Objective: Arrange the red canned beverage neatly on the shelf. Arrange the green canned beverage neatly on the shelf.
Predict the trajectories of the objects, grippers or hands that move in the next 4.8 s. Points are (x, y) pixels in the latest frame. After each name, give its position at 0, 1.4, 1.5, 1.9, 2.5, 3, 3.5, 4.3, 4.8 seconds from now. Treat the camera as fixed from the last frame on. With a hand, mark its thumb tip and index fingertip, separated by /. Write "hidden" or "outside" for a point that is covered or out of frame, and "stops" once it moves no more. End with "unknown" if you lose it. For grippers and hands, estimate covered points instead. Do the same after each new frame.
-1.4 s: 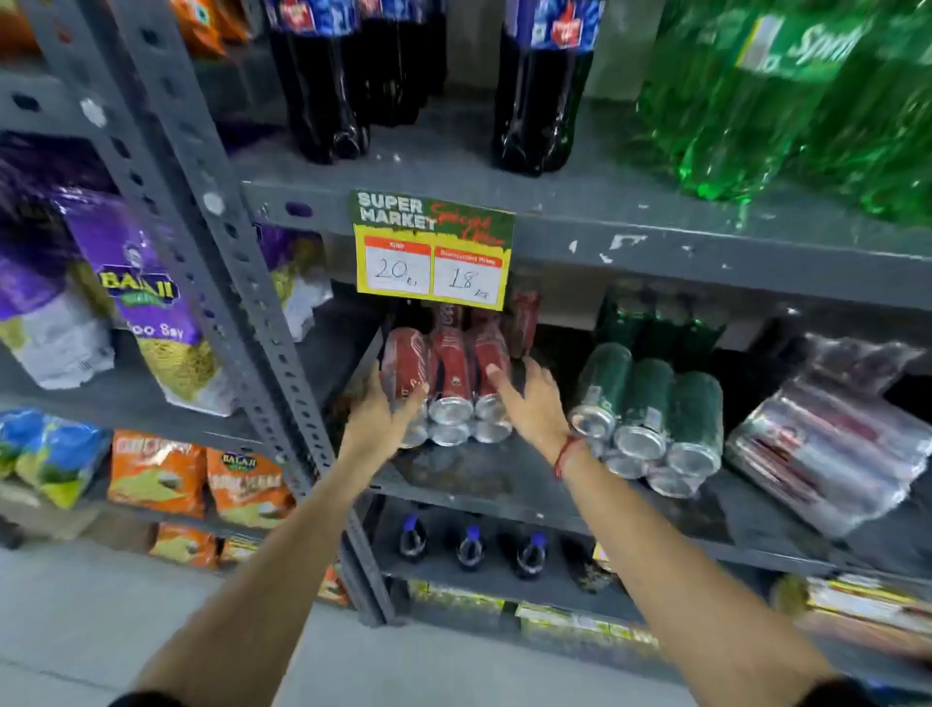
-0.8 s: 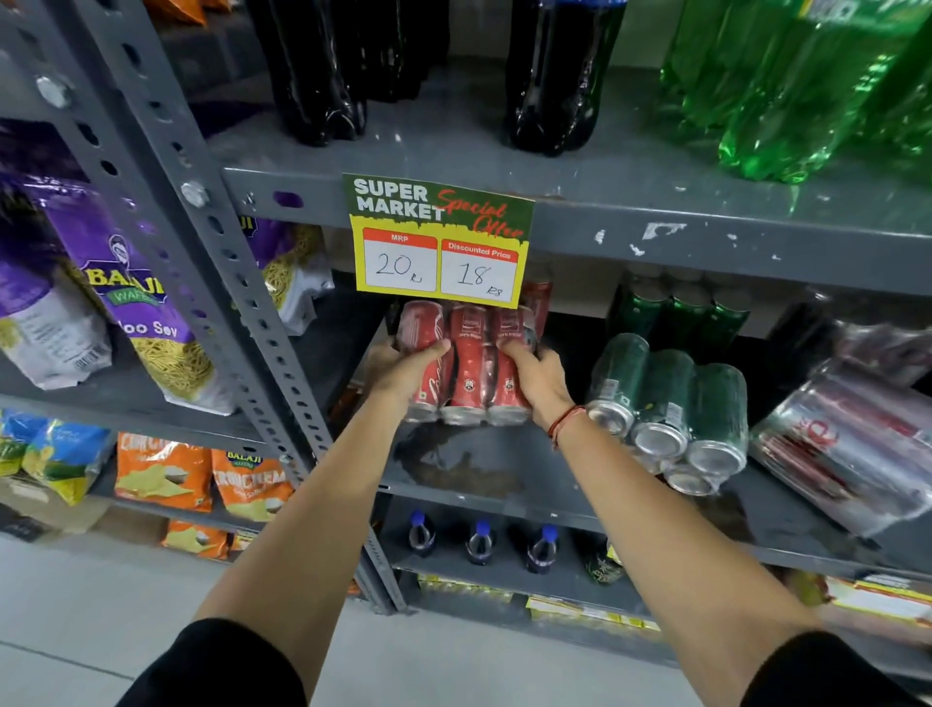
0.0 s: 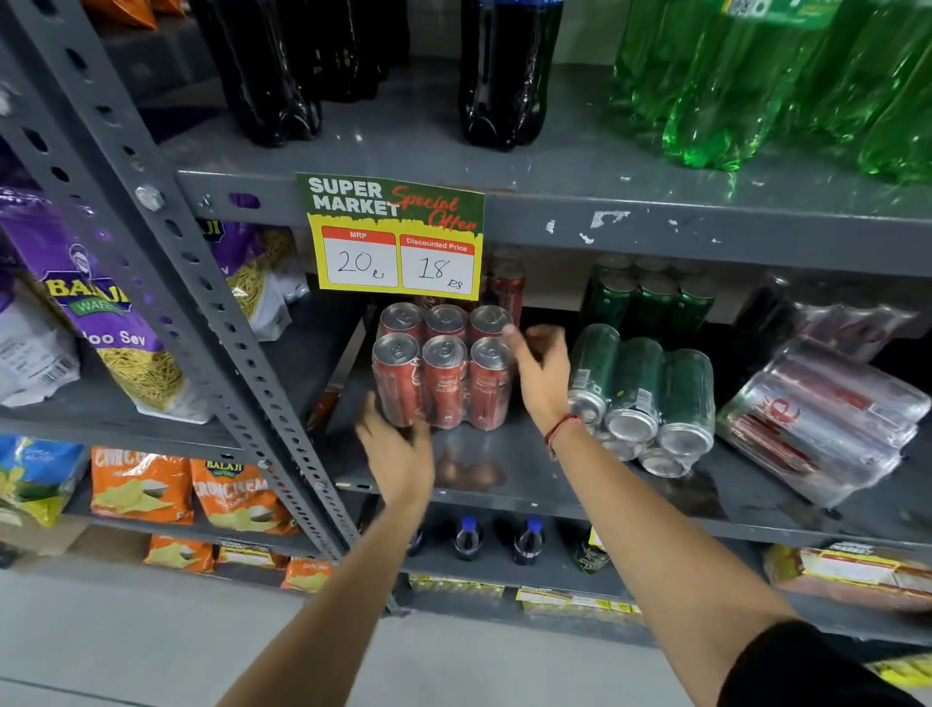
six-pack of green Sprite cans: (641, 399) (641, 399) (641, 399) (641, 399) (641, 399) (652, 398) (640, 392) (662, 403) (666, 393)
left hand: (429, 417)/(373, 393) (526, 415)/(418, 404) (507, 413)/(407, 399) (432, 409)/(393, 364) (418, 396)/(390, 359) (624, 365)/(606, 325) (611, 363)/(583, 372) (630, 450)/(564, 411) (723, 470)/(597, 382)
right hand: (503, 331)/(522, 333) (458, 330)/(471, 315) (461, 332)/(479, 320) (469, 343)/(517, 347) (480, 361)/(526, 370) (683, 373)/(721, 379) (672, 372)/(682, 386) (709, 351)/(731, 330) (682, 359)/(705, 365)

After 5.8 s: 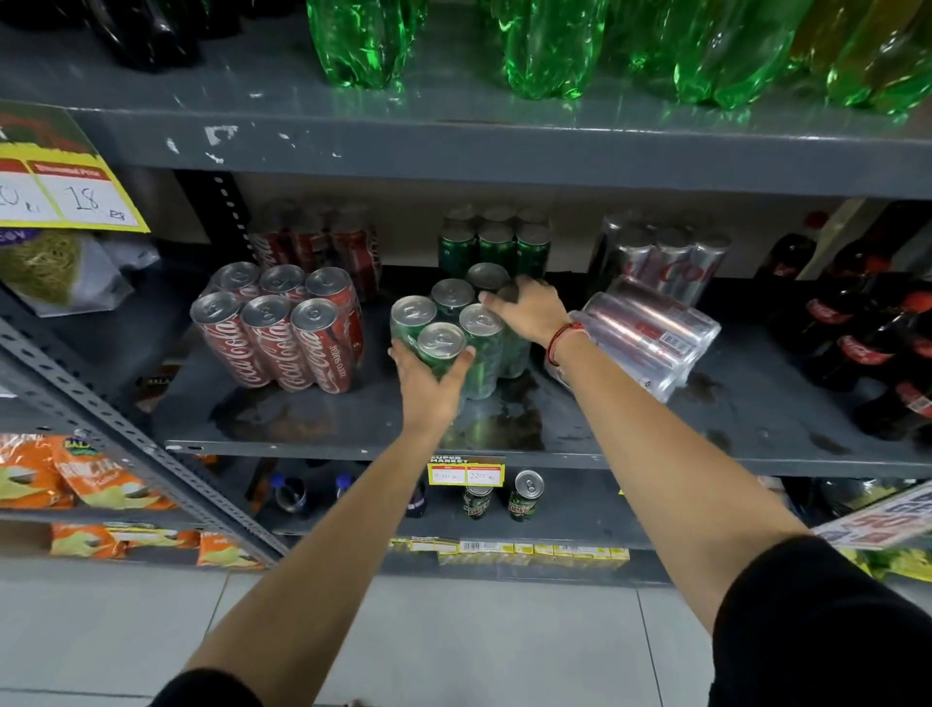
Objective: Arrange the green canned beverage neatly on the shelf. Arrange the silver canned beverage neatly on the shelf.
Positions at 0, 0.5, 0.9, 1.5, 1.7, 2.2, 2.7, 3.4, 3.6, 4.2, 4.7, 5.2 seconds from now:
six-pack of silver Diet Coke cans: (641, 338) (641, 338) (622, 358) (629, 354) (651, 339) (654, 329) (656, 323) (681, 342) stops
left hand: (474, 349)/(400, 336) (430, 337)/(420, 310) (600, 381)/(590, 363) (631, 340)/(617, 347) (651, 332)/(615, 328) (635, 358)/(596, 298) (692, 355)/(604, 321) (701, 339)/(629, 302) (762, 396)/(633, 327) (688, 386)/(612, 297) (624, 385)/(613, 349) (641, 407)/(612, 360)
right hand: (478, 295)/(505, 299) (480, 304)/(517, 322) (613, 273)/(641, 275) (639, 301)/(654, 307) (682, 295)/(707, 305) (683, 348)/(709, 332) (680, 283)/(686, 277) (722, 286)/(739, 303) (677, 286)/(690, 280) (705, 284)/(737, 293) (774, 318)/(775, 334) (697, 397)/(722, 365)

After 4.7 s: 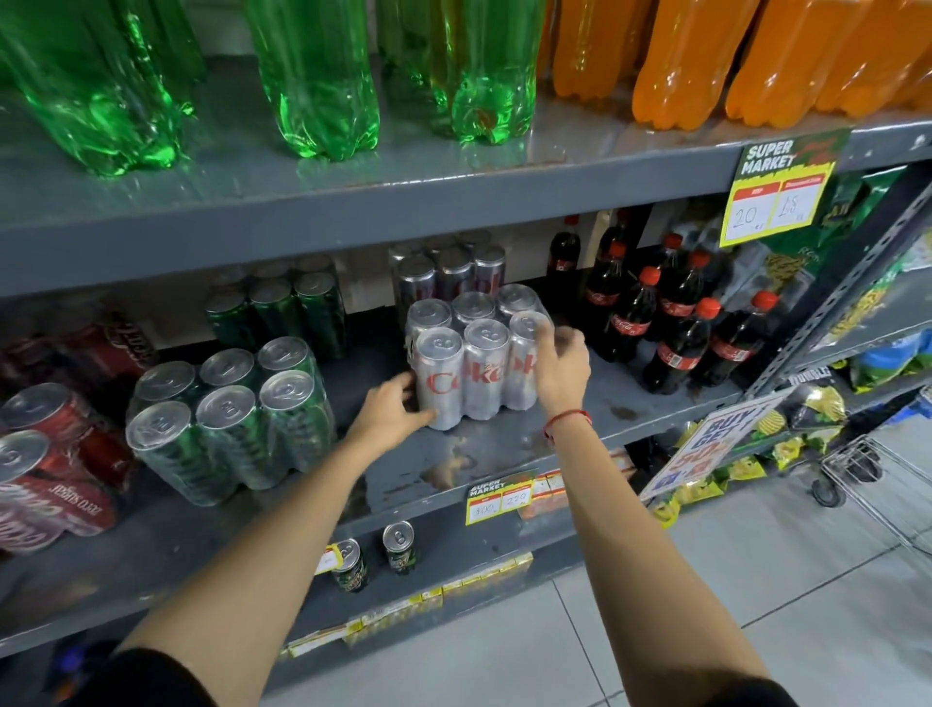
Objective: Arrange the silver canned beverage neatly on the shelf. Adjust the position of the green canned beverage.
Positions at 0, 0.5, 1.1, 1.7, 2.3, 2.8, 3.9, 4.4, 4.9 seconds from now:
six-pack of green Sprite cans: (233, 418) (233, 418) (233, 418) (233, 418) (233, 418) (233, 418) (297, 435) (308, 450) (307, 451)
six-pack of silver Diet Coke cans: (476, 354) (478, 355) (516, 378) (521, 382) (529, 379) (546, 373) stops
left hand: (437, 416)/(423, 382) (462, 432)/(425, 392) (493, 468)/(456, 413) (494, 472)/(456, 419) (488, 472)/(451, 422) (340, 482)/(329, 464) (272, 530)/(220, 474) (274, 546)/(228, 491) (269, 544)/(220, 495)
right hand: (539, 320)/(551, 332) (510, 405)/(527, 367) (551, 447)/(567, 391) (555, 451)/(571, 398) (555, 451)/(572, 406) (492, 503)/(499, 502) (343, 495)/(377, 431) (360, 518)/(386, 447) (362, 515)/(384, 446)

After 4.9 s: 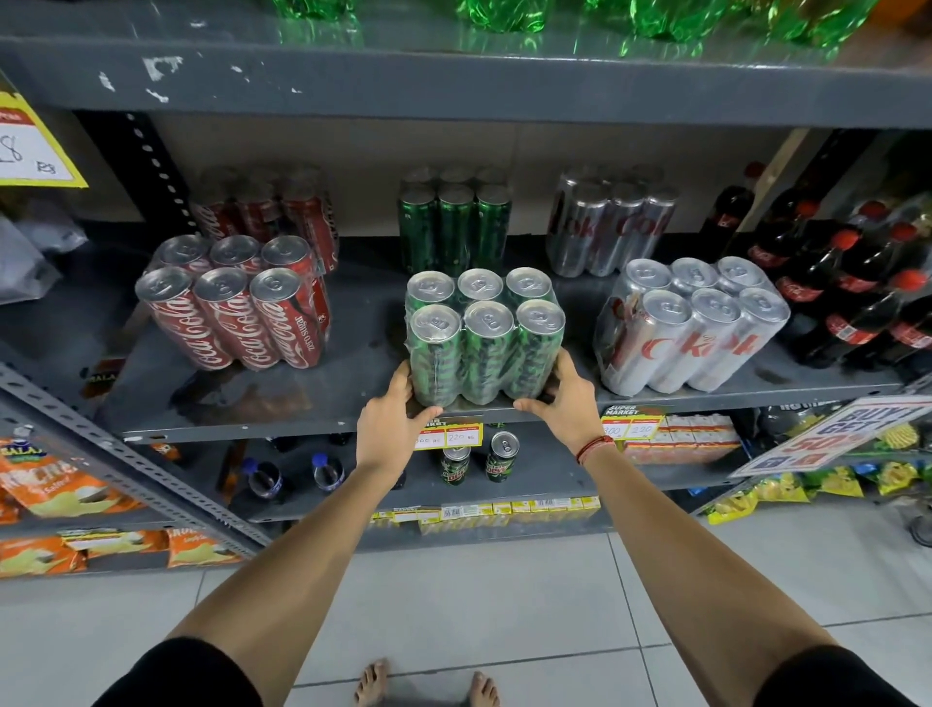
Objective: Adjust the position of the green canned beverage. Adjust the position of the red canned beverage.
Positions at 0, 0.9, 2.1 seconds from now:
six-pack of red Coca-Cola cans: (236, 302) (236, 302) (266, 348)
left hand: (439, 406)/(405, 358) (204, 372)/(142, 337) (199, 427)/(157, 368)
right hand: (512, 404)/(539, 351) (277, 373)/(338, 329) (278, 421)/(307, 370)

